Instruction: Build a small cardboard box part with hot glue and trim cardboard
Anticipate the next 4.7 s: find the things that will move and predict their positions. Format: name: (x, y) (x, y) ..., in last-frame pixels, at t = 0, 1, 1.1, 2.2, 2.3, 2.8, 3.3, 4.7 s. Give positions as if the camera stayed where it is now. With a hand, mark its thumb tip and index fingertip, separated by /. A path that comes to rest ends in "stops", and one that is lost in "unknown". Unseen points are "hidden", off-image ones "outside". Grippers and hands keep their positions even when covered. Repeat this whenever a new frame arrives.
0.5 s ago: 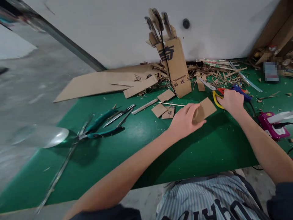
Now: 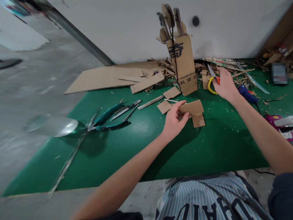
blue hot glue gun: (247, 94) (247, 94) (247, 94) (247, 94) (247, 94) (247, 94) (247, 94) (221, 90)
folded cardboard piece: (192, 108) (180, 104) (180, 104) (193, 114) (193, 116) (193, 116) (187, 109) (191, 116)
left hand: (189, 112)/(185, 103) (175, 101)/(174, 106) (172, 99)/(175, 104) (190, 111)/(195, 108) (192, 113)/(196, 111) (194, 116)/(194, 107) (187, 108)/(183, 106) (195, 113)/(195, 109)
right hand: (214, 81)/(216, 71) (211, 99)/(209, 99) (214, 88)/(212, 85) (194, 126)/(194, 109) (192, 130)/(192, 111) (192, 125)/(189, 114) (203, 109)/(200, 95) (216, 97)/(220, 80)

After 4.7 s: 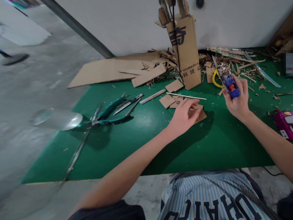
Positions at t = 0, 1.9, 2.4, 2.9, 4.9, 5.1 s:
blue hot glue gun: (229, 82) hidden (238, 83) (233, 85) (230, 89) (228, 86)
long translucent glue stick: hidden hidden hidden hidden (267, 51) (279, 51)

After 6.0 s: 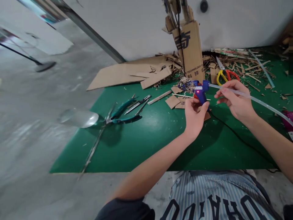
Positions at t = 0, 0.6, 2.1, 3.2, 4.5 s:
blue hot glue gun: (200, 89) (201, 89) (199, 89) (218, 85) (228, 92)
long translucent glue stick: (254, 99) (254, 94) (252, 88) (258, 89) (261, 94)
folded cardboard piece: (196, 110) (196, 110) (196, 110) (196, 110) (189, 100)
small flat cardboard rectangle: (206, 116) (206, 116) (206, 116) (206, 116) (200, 105)
left hand: (208, 102)/(197, 104) (209, 104)/(198, 105) (208, 104)/(199, 107) (215, 114)/(213, 114) (192, 105)/(194, 95)
right hand: (221, 88)/(223, 88) (223, 85)/(225, 91) (221, 82)/(219, 83) (217, 85)/(214, 86) (216, 99)/(219, 99)

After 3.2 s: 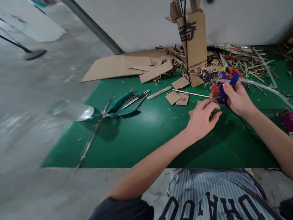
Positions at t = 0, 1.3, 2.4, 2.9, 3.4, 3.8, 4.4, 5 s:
blue hot glue gun: (223, 82) (233, 90) (228, 92) stops
long translucent glue stick: (266, 88) (267, 93) (263, 95) stops
folded cardboard piece: (198, 106) (192, 97) (196, 99) stops
small flat cardboard rectangle: (192, 113) (203, 101) stops
left hand: (218, 112)/(216, 112) (195, 102)/(197, 92) (196, 98)/(201, 96) stops
right hand: (223, 82)/(219, 83) (220, 97)/(222, 97) (218, 98)/(223, 106) (217, 99)/(227, 110) (218, 98)/(227, 109) (218, 100)/(228, 111) (218, 99)/(219, 105) (216, 99)/(223, 105)

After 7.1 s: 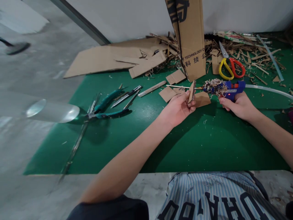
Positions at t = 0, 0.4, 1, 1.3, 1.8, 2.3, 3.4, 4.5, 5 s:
left hand: (190, 92)/(194, 92) (189, 91)/(191, 94) (188, 92)/(191, 92) (188, 92)/(190, 92) (189, 92)/(191, 93) (190, 93)/(193, 94) (190, 92)/(193, 94) (190, 90)/(189, 93) (189, 87)/(187, 88)
right hand: (216, 99)/(227, 108) (216, 100)/(228, 108) (215, 103)/(225, 107) (215, 104)/(226, 108) (215, 101)/(226, 108) (216, 97)/(224, 104) (215, 99)/(228, 107) (220, 97)/(219, 101) (218, 97)/(219, 102)

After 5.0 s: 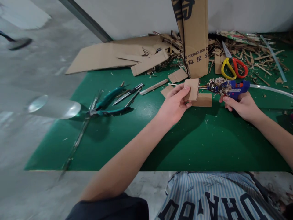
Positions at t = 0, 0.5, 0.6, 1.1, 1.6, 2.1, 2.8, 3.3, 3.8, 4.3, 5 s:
blue hot glue gun: (233, 89) (233, 89) (233, 89) (233, 90) (232, 90) (230, 92) (229, 93) (230, 92) (232, 90) (239, 83) (244, 71)
long translucent glue stick: (271, 89) (271, 90) (271, 90) (272, 90) (271, 89) (271, 89) (270, 89) (270, 89) (271, 89) (275, 90) (267, 98)
right hand: (220, 97)/(221, 102) (220, 98)/(222, 103) (220, 98)/(222, 103) (220, 99)/(224, 104) (219, 99)/(230, 109) (220, 100)/(230, 109) (219, 102)/(228, 109) (219, 101)/(228, 108) (219, 99)/(230, 108) (227, 88)/(226, 91) (248, 80)/(251, 66)

